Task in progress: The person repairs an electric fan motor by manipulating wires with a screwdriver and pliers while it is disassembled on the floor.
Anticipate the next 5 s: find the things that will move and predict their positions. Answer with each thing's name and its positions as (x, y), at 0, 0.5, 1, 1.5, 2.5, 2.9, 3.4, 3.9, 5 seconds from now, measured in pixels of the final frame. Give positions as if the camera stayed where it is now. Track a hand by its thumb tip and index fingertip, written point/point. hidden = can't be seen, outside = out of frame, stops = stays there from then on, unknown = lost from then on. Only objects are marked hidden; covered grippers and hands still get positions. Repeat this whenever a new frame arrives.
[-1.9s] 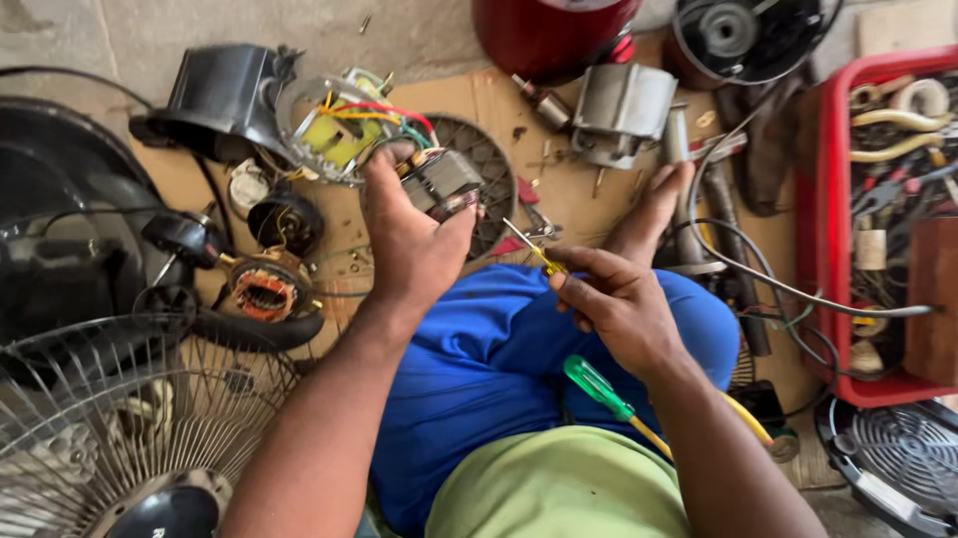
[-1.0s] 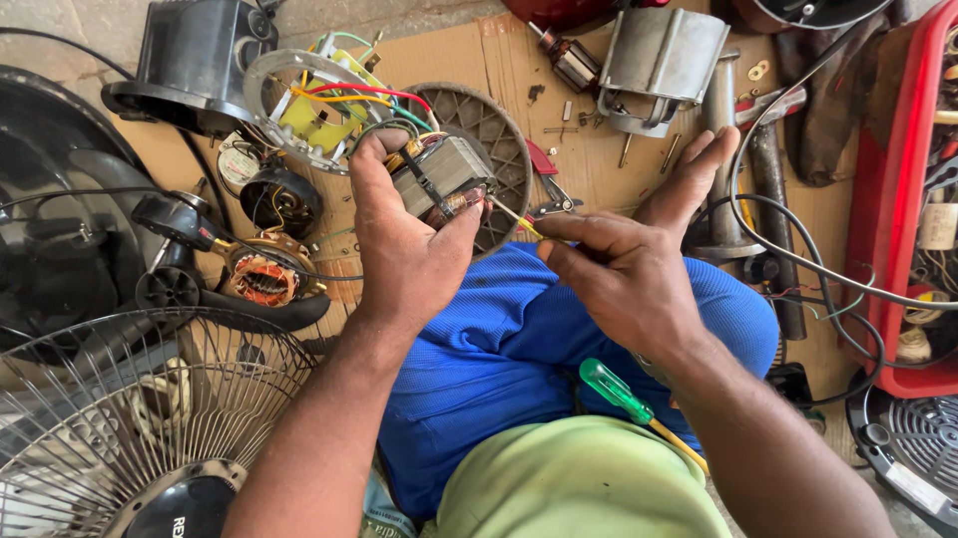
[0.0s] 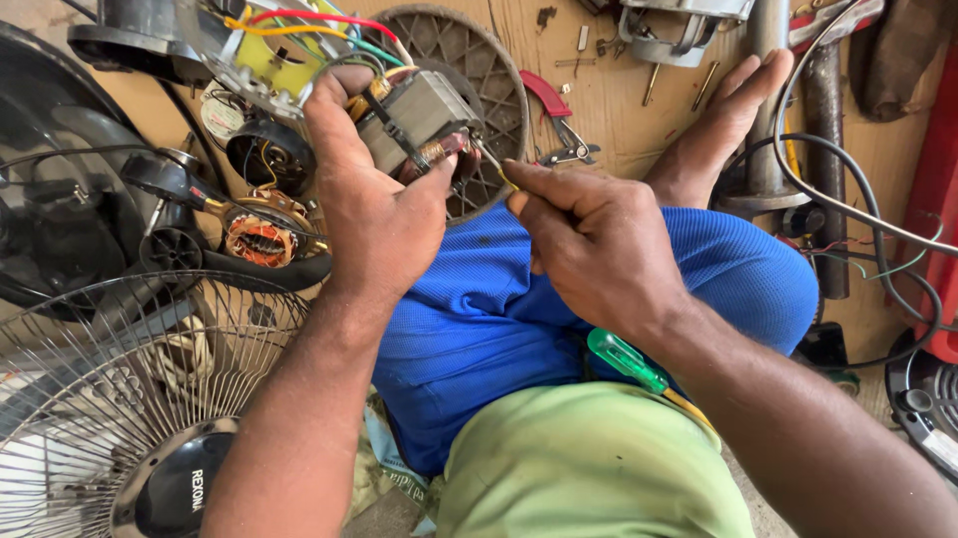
grey motor stator with copper windings and coloured wires: (418, 126) (420, 113) (416, 106) (427, 120) (429, 115) (437, 118) (436, 120) (440, 121) (447, 125)
small yellow screwdriver: (513, 185) (516, 169) (505, 158) (524, 170) (547, 185) (540, 180) (544, 176) (567, 182) (544, 205)
left hand: (458, 146)/(378, 88) (426, 156)/(376, 71) (426, 149)/(373, 66) (439, 148)/(379, 75) (477, 141)/(390, 68) (473, 151)/(388, 74) (483, 154)/(400, 88) (482, 145)/(396, 69) (491, 145)/(405, 90)
right hand: (517, 203)/(506, 166) (527, 182)/(515, 157) (515, 178)/(506, 150) (490, 158)/(492, 145) (553, 203)/(547, 173) (543, 201)/(543, 171) (549, 188)/(538, 166) (582, 205)/(572, 174) (545, 231)/(539, 187)

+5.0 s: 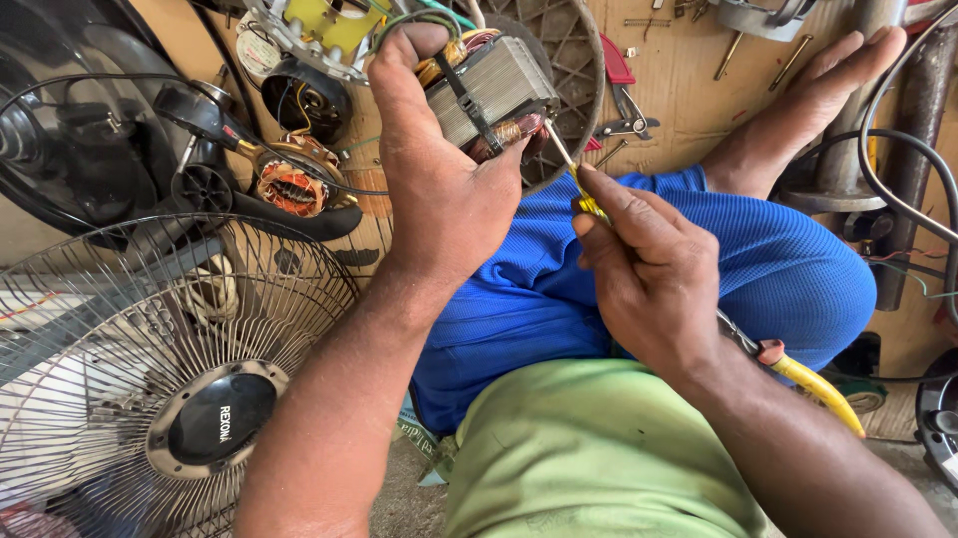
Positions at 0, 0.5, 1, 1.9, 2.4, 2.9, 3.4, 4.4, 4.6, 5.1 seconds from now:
grey motor stator with copper windings and coloured wires: (488, 96) (485, 91) (475, 82) (473, 81) (468, 71) (465, 81) (469, 74) (466, 87) (465, 87) (472, 90)
small yellow screwdriver: (584, 191) (597, 166) (578, 169) (559, 134) (577, 159) (537, 127) (528, 114) (589, 181) (587, 179) (563, 153)
left hand: (534, 120)/(446, 53) (534, 111)/(443, 47) (523, 107)/(430, 39) (516, 96)/(419, 12) (505, 104)/outside (508, 106)/(393, 7) (500, 109)/(420, 12) (507, 111)/(427, 23) (501, 124)/(421, 32) (510, 119)/(411, 25)
right hand: (581, 220)/(581, 171) (618, 192)/(607, 157) (584, 206)/(581, 159) (566, 169)/(550, 142) (560, 158)/(554, 111) (551, 161)/(537, 132) (535, 166)/(521, 113) (606, 199)/(589, 167) (603, 196)/(588, 164) (589, 177)/(571, 133)

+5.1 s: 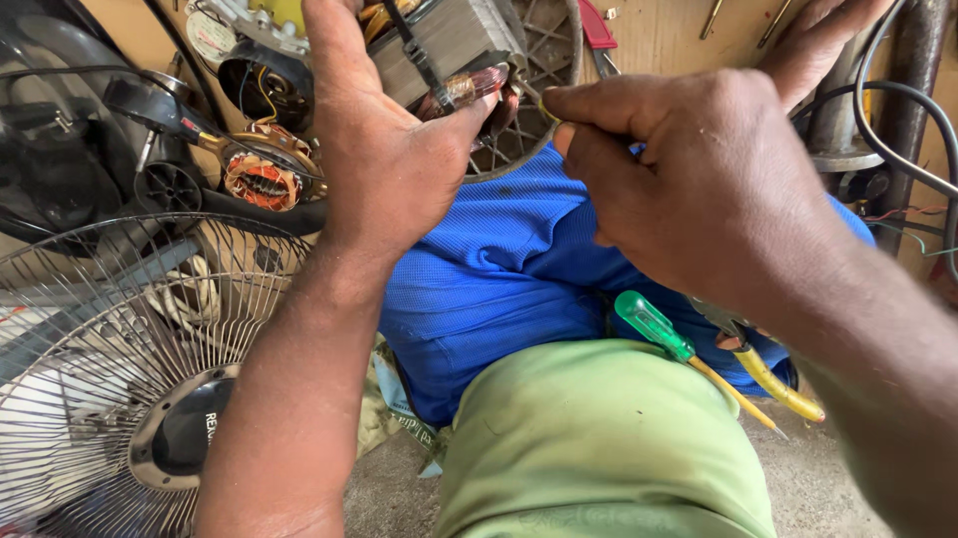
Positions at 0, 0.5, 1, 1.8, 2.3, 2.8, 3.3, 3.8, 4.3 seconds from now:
grey motor stator with copper windings and coloured wires: (448, 51) (448, 42) (449, 29) (453, 29) (453, 31) (446, 50) (445, 59) stops
small yellow screwdriver: (551, 115) (532, 93) (531, 91) (540, 88) (585, 128) (545, 97) (538, 112) (534, 108) (525, 93)
left hand: (491, 83)/outside (495, 75)/outside (473, 73)/outside (433, 70)/outside (539, 66)/outside (503, 83)/(412, 4) (493, 85)/(414, 11) (483, 85)/(430, 34) (477, 83)/(447, 60)
right hand: (580, 140)/(559, 93) (562, 122)/(541, 93) (545, 131)/(537, 94) (546, 103)/(535, 80) (601, 100)/(561, 90) (574, 113)/(553, 84) (568, 122)/(548, 119) (556, 129)/(545, 127) (556, 116)/(548, 109)

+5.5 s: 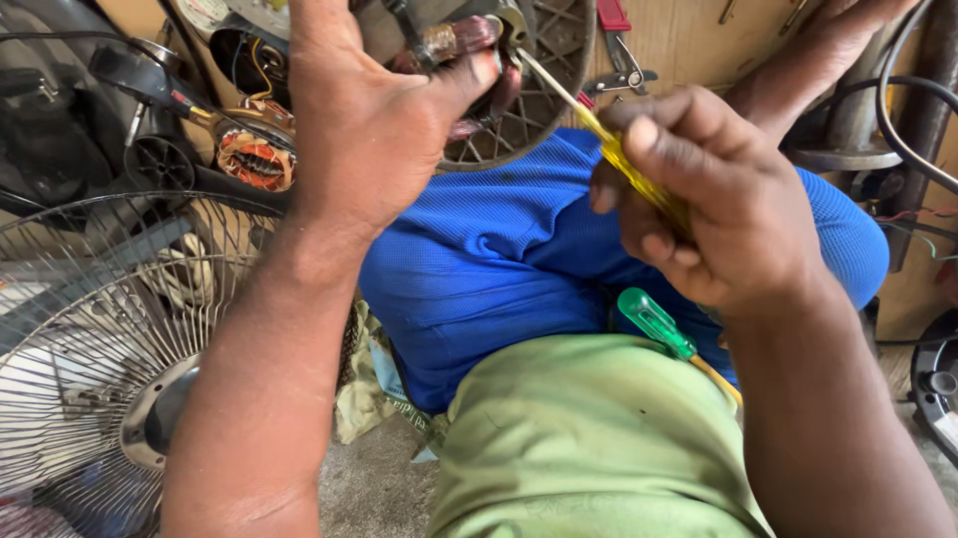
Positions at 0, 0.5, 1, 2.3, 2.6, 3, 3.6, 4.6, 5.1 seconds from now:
grey motor stator with copper windings and coloured wires: (445, 25) (448, 31) (446, 30) (450, 54) (456, 64) (453, 63) (449, 57) (444, 44) (441, 26)
small yellow screwdriver: (608, 142) (593, 150) (592, 156) (583, 153) (589, 148) (586, 159) (582, 159) (581, 145) (603, 146)
left hand: (482, 51)/outside (493, 78)/outside (504, 71)/outside (503, 85)/outside (512, 96)/(406, 12) (510, 91)/(402, 10) (509, 90)/(402, 5) (499, 80)/outside (492, 61)/outside
right hand: (644, 132)/(621, 130) (611, 188)/(607, 158) (592, 195)/(591, 165) (615, 152)/(585, 133) (628, 154)/(599, 136) (620, 156)/(587, 144) (614, 147)/(576, 143) (600, 126)/(562, 118) (633, 138)/(603, 126)

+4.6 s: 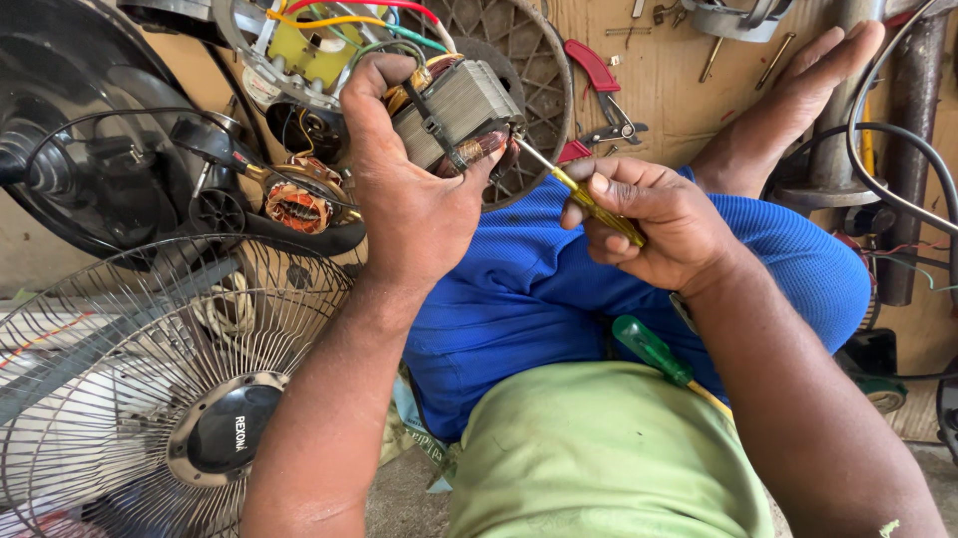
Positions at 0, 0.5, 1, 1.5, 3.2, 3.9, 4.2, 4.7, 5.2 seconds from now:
grey motor stator with copper windings and coloured wires: (454, 115) (450, 102) (452, 91) (459, 90) (478, 122) (493, 121) (487, 120) (504, 114) (502, 109)
small yellow screwdriver: (579, 193) (600, 193) (589, 165) (580, 161) (600, 170) (562, 135) (552, 137) (570, 147) (563, 145)
left hand: (502, 141)/(413, 79) (494, 127)/(416, 61) (497, 118)/(418, 57) (497, 116)/(396, 45) (511, 95)/(474, 99) (517, 103)/(492, 118) (506, 107)/(473, 117) (521, 95)/(472, 107) (503, 92)/(467, 107)
right hand: (595, 176)/(561, 169) (626, 185)/(599, 175) (603, 188)/(606, 152) (587, 176)/(573, 140) (606, 193)/(608, 160) (578, 151)/(560, 134) (569, 158)/(554, 140) (571, 160)/(544, 142) (560, 153)/(545, 136)

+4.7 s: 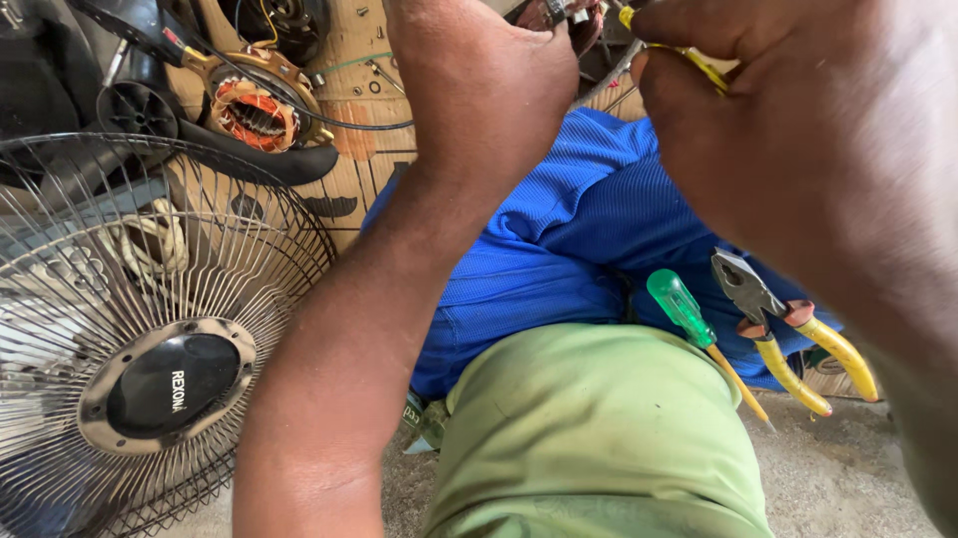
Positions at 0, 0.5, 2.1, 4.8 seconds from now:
grey motor stator with copper windings and coloured wires: (551, 12) (555, 1) (523, 3) (497, 7)
small yellow screwdriver: (666, 43) (649, 44) (616, 53) (673, 37)
right hand: (662, 62)/(632, 33) (640, 56)/(627, 29) (609, 27)/(609, 50) (607, 27)/(589, 27)

